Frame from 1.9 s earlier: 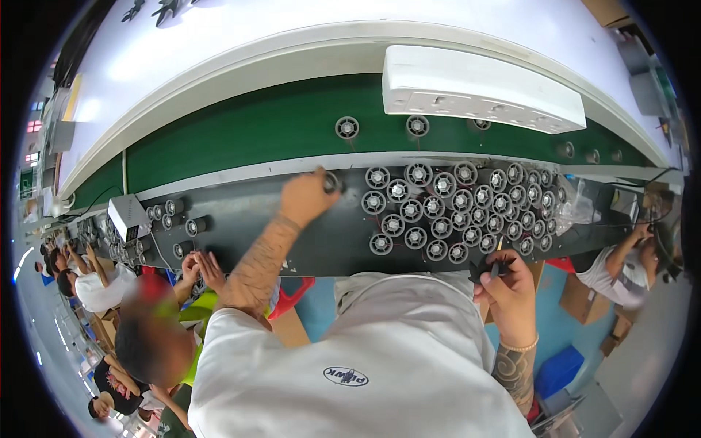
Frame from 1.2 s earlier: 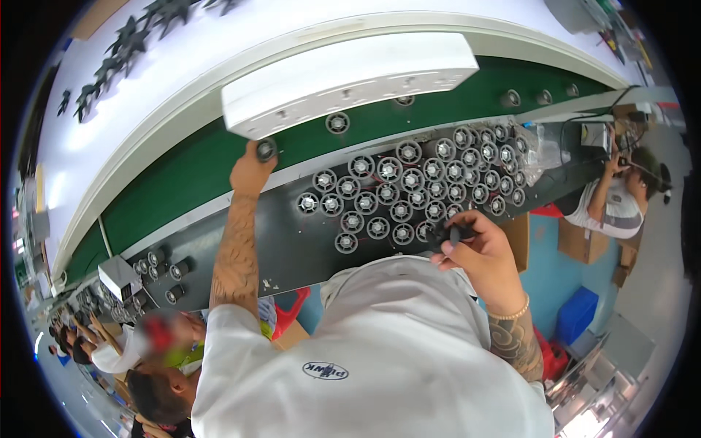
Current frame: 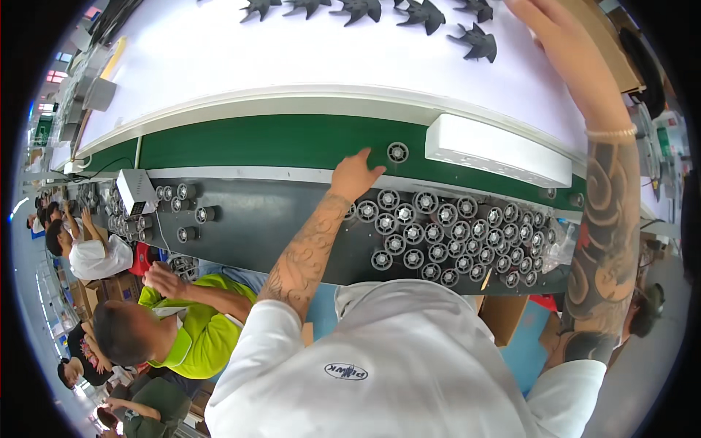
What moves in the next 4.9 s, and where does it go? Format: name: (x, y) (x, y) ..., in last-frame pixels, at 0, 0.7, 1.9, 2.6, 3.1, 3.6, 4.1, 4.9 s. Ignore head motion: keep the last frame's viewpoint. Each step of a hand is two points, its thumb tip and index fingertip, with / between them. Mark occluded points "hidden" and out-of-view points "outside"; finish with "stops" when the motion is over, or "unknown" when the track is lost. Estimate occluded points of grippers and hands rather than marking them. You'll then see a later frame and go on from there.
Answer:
gray cylindrical fan housing: (398, 152) (313, 198) (322, 206) stops
gray cylindrical fan housing: hidden (450, 160) hidden hidden (334, 245) stops
black plastic fan impeller: hidden hidden hidden hidden (429, 291) (486, 313) hidden hidden
left hand: (381, 169)/(371, 150) (321, 205)/(307, 196) (344, 256)/(348, 256) (304, 258)/(312, 262) (426, 311)/(425, 299) (409, 320)/(410, 312) (404, 292)/(400, 286) (440, 250)/(440, 243)
right hand: outside (443, 166)/(445, 146) (523, 181)/(529, 176) (331, 261)/(329, 251) (436, 273)/(424, 281) (481, 310)/(482, 307) (490, 339)/(485, 323) (461, 24)/(458, 15)

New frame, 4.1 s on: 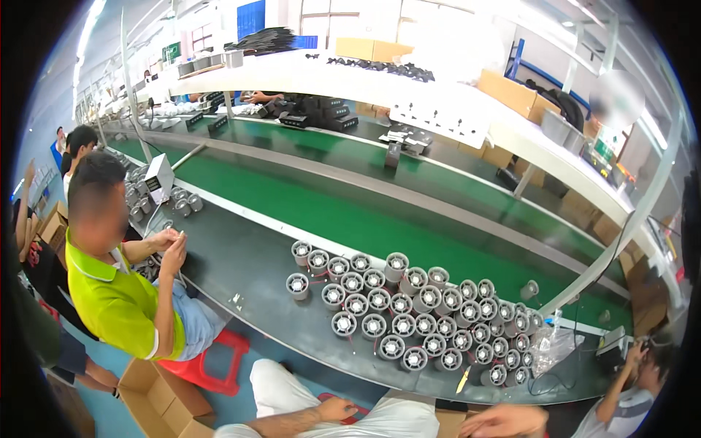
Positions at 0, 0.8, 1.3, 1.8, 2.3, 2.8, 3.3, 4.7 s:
black plastic fan impeller: hidden hidden hidden hidden hidden (357, 373) (400, 365) (350, 360)
small yellow-handled knife: (463, 380) (463, 380) (463, 380) (463, 380) (463, 380) (463, 380) (474, 376) (376, 371)
left hand: (357, 411)/(354, 408) (409, 376)/(410, 373) (350, 397)/(350, 394) (290, 339)/(287, 327) (303, 331)/(295, 312) (342, 369)/(355, 368) (394, 363)/(404, 358) (351, 375)/(349, 351)
right hand: outside/(469, 427) (419, 77)/(419, 77) unknown

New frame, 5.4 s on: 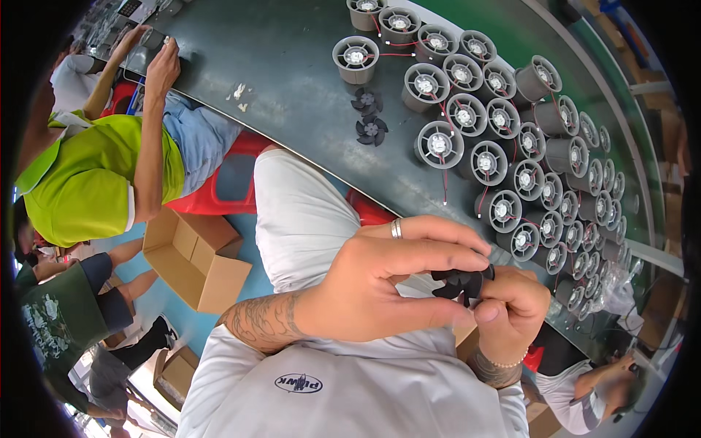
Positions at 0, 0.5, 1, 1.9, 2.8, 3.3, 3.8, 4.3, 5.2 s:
black plastic fan impeller: (462, 281) (465, 297) (466, 313) (464, 326) (458, 318) (456, 317) (455, 314) (455, 317) (455, 323)
left hand: (454, 321)/(477, 263) (462, 333)/(479, 286) (470, 335)/(477, 300) (472, 340)/(477, 320) (459, 351)/(462, 311) (453, 352)/(459, 313) (455, 341)/(459, 308) (455, 341)/(458, 312) (449, 344)/(455, 322)
right hand: (468, 305)/(472, 298) (472, 322)/(470, 317) (474, 332)/(473, 329) (474, 342)/(471, 335) (461, 338)/(461, 335) (453, 345)/(457, 337) (465, 329)/(456, 326) (467, 327)/(452, 326) (472, 326)/(458, 336)

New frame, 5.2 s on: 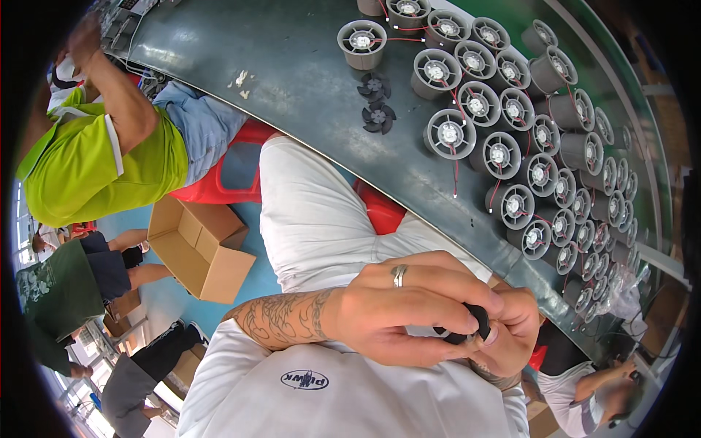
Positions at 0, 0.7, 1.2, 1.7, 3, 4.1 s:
black plastic fan impeller: (463, 324) (429, 248) (455, 190) (480, 261) (460, 314) (464, 321)
small yellow-handled knife: hidden (511, 306) (495, 249) (541, 272) hidden hidden
left hand: (455, 346)/(463, 323) (435, 286)/(448, 220) (450, 199)/(449, 178) (457, 273)/(487, 223) (448, 349)/(466, 306) (463, 360)/(474, 331)
right hand: (480, 328)/(465, 337) (494, 312)/(485, 307) (457, 235)/(466, 205) (510, 260)/(506, 249) (463, 340)/(465, 350) (472, 352)/(471, 358)

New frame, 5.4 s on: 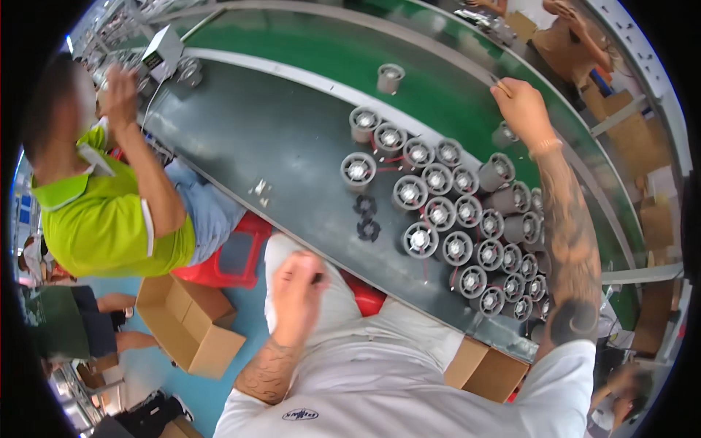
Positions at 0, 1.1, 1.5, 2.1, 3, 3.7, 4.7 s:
gray cylindrical fan housing: (390, 78) (259, 115) (280, 132) (345, 132) stops
gray cylindrical fan housing: hidden hidden hidden (552, 205) (500, 107) (323, 182) (322, 168)
black plastic fan impeller: (317, 278) hidden hidden hidden (272, 249) (250, 274) (377, 303)
left hand: (303, 257)/(310, 276) (278, 129)/(255, 120) (267, 126)/(273, 142) (298, 142)/(303, 142) (275, 253)/(273, 241) (234, 297)/(250, 252) (380, 315)/(383, 300)
right hand: (498, 93)/(502, 95) (310, 162)/(319, 162) (438, 82)/(452, 94) (548, 185)/(556, 193) (509, 108)/(512, 112) (306, 172)/(316, 165) (415, 330)/(416, 314)

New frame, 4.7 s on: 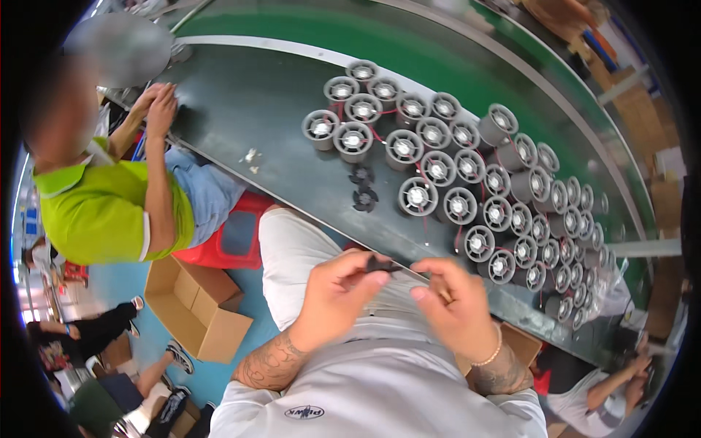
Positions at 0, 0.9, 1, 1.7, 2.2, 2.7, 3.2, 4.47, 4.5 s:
gray cylindrical fan housing: (501, 266) (501, 266) (501, 266) (499, 262) (491, 287) (492, 284) (492, 282) (484, 306) (483, 306)
black plastic fan impeller: (379, 265) (411, 265) (426, 267) (441, 285) (473, 300) (470, 288) (482, 307) (470, 328) (470, 328)
small yellow-handled knife: (444, 293) (495, 321) (510, 312) (520, 311) (527, 310) (525, 303) (522, 294) (526, 310) (526, 310)
left hand: (383, 278)/(386, 261) (415, 274)/(419, 266) (426, 278)/(430, 270) (438, 291)/(443, 284) (468, 303)/(471, 294) (466, 297)/(470, 288) (470, 307)/(480, 296) (456, 328)/(457, 316) (456, 328)/(456, 316)
right hand: (421, 296)/(422, 277) (496, 301)/(498, 297) (508, 300)/(507, 298) (480, 281)/(509, 257) (516, 293)/(512, 294) (492, 292)/(500, 287) (517, 277)/(509, 292) (516, 301)/(501, 312) (515, 301)/(501, 312)

